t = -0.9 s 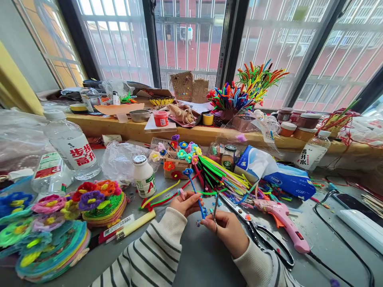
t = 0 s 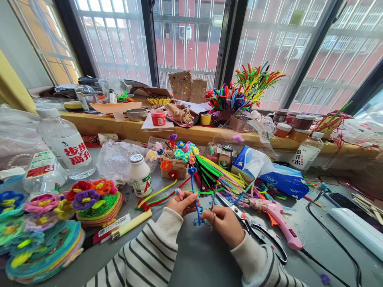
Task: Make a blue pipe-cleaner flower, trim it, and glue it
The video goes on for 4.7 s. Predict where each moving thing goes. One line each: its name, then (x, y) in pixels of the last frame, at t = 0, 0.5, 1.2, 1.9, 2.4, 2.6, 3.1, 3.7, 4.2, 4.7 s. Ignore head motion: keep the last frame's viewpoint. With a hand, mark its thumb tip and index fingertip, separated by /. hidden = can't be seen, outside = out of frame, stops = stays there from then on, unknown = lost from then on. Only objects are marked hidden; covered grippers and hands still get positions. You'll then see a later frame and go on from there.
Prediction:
blue pipe-cleaner flower: (195, 197) (201, 192) (203, 192) (203, 192) (207, 195) (206, 198) (207, 196) (205, 197) stops
small metal scissors: (212, 206) (216, 204) (213, 206) (210, 218) (211, 219) (212, 219) (212, 212) stops
left hand: (199, 194)/(196, 196) (205, 203)/(201, 202) (206, 207)/(205, 208) (205, 209)/(205, 210) (206, 211)/(205, 212) (207, 213)/(207, 215) (205, 211)/(205, 212) (204, 211)/(205, 214) (206, 213)/(205, 216) (206, 216)/(204, 217)
right hand: (203, 211)/(204, 223) (206, 208)/(206, 215) (218, 210)/(203, 220) (202, 224)/(216, 240) (206, 225)/(206, 243) (206, 226)/(207, 240) (211, 223)/(209, 239) (204, 220)/(214, 238) stops

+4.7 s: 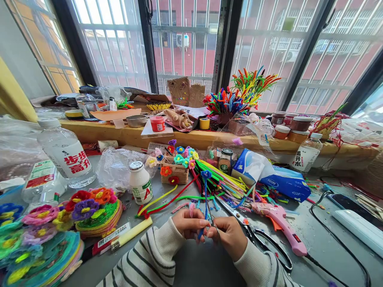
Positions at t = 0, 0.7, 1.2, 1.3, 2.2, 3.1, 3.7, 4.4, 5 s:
blue pipe-cleaner flower: (206, 206) (209, 206) (210, 210) (210, 209) (206, 211) stops
left hand: (207, 224)/(204, 224) (206, 222)/(203, 223) (208, 226)/(204, 226) (209, 225)/(205, 225) (208, 215)/(207, 218) (206, 215)/(206, 219) (204, 214)/(205, 218) (206, 216)/(204, 220) (207, 219)/(204, 223)
right hand: (205, 229)/(215, 246) (216, 227)/(209, 245) (212, 228)/(213, 243) (212, 226)/(214, 242) (208, 231)/(209, 247) (207, 233)/(210, 248) stops

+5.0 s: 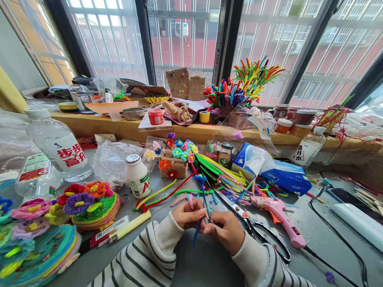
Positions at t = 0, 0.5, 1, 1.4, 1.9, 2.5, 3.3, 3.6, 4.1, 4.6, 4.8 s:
right hand: (204, 226)/(212, 239) (210, 228)/(199, 237) (210, 229)/(205, 242) (203, 225)/(213, 241) (203, 224)/(215, 240) (207, 225)/(212, 241) (203, 222)/(218, 237) (206, 224)/(210, 239) (203, 221)/(215, 237) stops

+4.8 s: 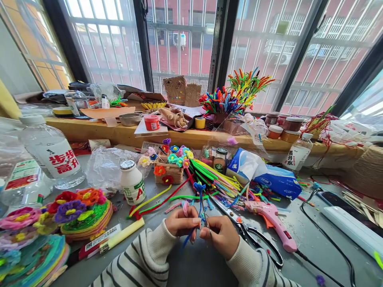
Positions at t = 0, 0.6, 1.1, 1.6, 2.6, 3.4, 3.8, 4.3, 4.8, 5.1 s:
blue pipe-cleaner flower: (200, 213) (197, 214) (198, 212) (197, 212) (198, 214) (197, 213) (196, 212) (203, 218) (202, 218) (201, 222)
small metal scissors: (206, 222) (207, 222) (206, 218) (206, 221) (208, 219) (210, 216) (218, 209) (223, 203) (224, 203) (219, 207)
left hand: (198, 220)/(197, 223) (199, 218)/(196, 222) (201, 217)/(195, 220) (200, 216)/(194, 220) (200, 217)/(195, 221) (201, 217)/(194, 219) (200, 215)/(193, 218) (206, 226)/(197, 228) stops
right hand: (198, 228)/(208, 244) (198, 225)/(209, 244) (203, 226)/(195, 241) (197, 225)/(207, 244) (201, 224)/(206, 240) (199, 221)/(209, 238) (210, 208)/(207, 220) (213, 205)/(209, 207) (213, 205)/(211, 208) (209, 211)/(206, 214)

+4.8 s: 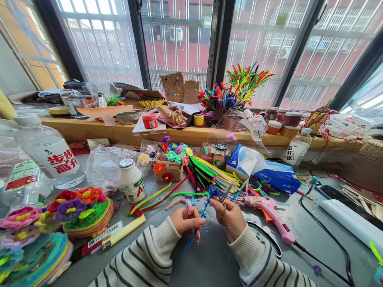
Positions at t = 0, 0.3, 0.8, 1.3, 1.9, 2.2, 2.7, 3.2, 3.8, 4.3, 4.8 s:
blue pipe-cleaner flower: (203, 213) (202, 217) (204, 211) (193, 214) (197, 218) (196, 218) (196, 216) (197, 217) (197, 216) (192, 215) (195, 218)
small metal scissors: (224, 199) (219, 202) (218, 204) (209, 213) (204, 220) (204, 218) (205, 216) (206, 218) (206, 218) (208, 215) (204, 221)
left hand: (207, 220)/(199, 222) (206, 219)/(201, 219) (204, 215)/(204, 221) (199, 206)/(198, 208) (201, 213)/(197, 214) (201, 210)/(197, 212) (200, 209)/(198, 213) (201, 211)/(199, 214) (201, 210)/(198, 213) (197, 205)/(199, 209) (200, 209)/(201, 213)
right hand: (213, 200)/(212, 203) (209, 206)/(207, 209) (207, 209)/(206, 210) (204, 220)/(201, 225) (197, 235)/(202, 239) (195, 230)/(215, 236) (198, 225)/(212, 235) (196, 228)/(214, 232) (197, 222)/(215, 232) (201, 225)/(210, 237) (201, 232)/(206, 239)

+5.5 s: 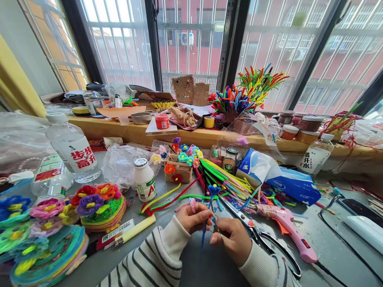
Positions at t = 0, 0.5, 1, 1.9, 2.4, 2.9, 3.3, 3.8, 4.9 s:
blue pipe-cleaner flower: (207, 215) (207, 215) (207, 219) (207, 218) (207, 219) (208, 218) (206, 217) (209, 220) (203, 206)
left hand: (211, 212)/(211, 216) (211, 212)/(211, 214) (211, 213)/(211, 213) (211, 212)/(212, 214) (210, 212)/(211, 214) (212, 213)/(212, 216) (210, 213)/(210, 214) (212, 216)/(211, 218) (206, 203)/(205, 201)
right hand: (210, 236)/(224, 244) (208, 235)/(226, 241) (209, 234)/(225, 244) (213, 237)/(220, 247) (208, 230)/(225, 245) (211, 236)/(219, 247) (209, 232)/(225, 245) (208, 231)/(224, 243) (205, 233)/(204, 246)

